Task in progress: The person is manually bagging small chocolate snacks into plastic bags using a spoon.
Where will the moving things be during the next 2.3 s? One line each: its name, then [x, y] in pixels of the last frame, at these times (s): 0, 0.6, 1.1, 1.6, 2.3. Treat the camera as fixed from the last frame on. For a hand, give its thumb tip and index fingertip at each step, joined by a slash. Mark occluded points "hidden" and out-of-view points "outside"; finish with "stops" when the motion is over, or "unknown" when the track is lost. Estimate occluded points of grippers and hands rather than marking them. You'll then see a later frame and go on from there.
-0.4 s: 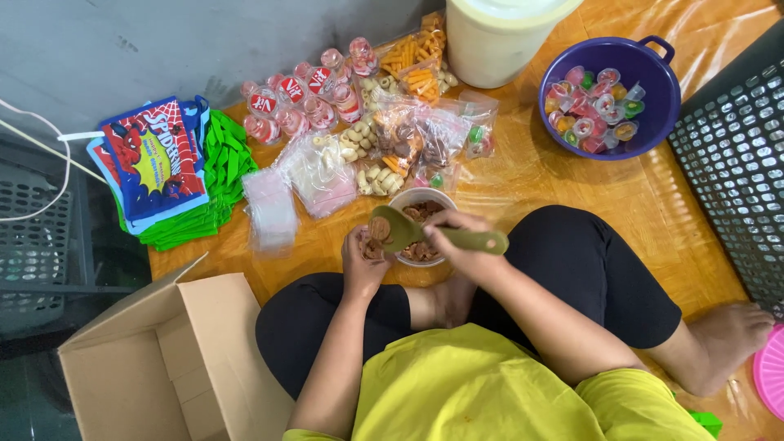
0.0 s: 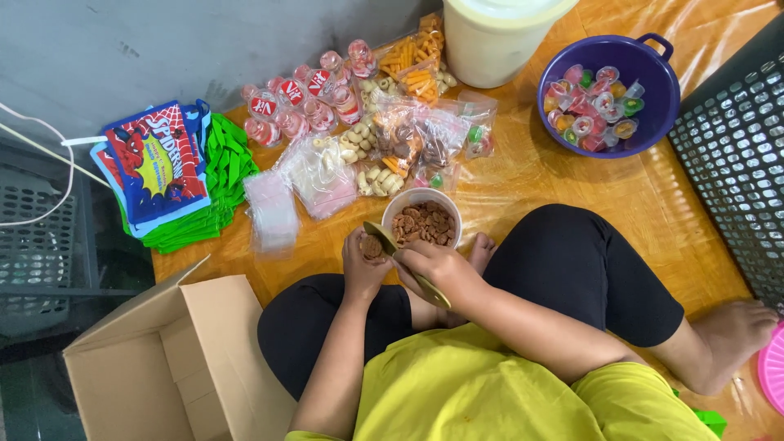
olive green plastic spoon: [404, 263] [448, 209] [439, 212] [441, 223] [441, 223]
small clear zip bag with chocolate snacks: [370, 247] [357, 247] [366, 252] [400, 274] [392, 256]
left hand: [390, 257]/[365, 229] [358, 247]/[338, 233] [384, 264]/[369, 239] [420, 302]/[404, 257] [409, 278]/[396, 256]
right hand: [399, 262]/[397, 263] [452, 203]/[454, 199] [476, 182]/[500, 167] [407, 257]/[408, 252] [413, 248]/[413, 239]

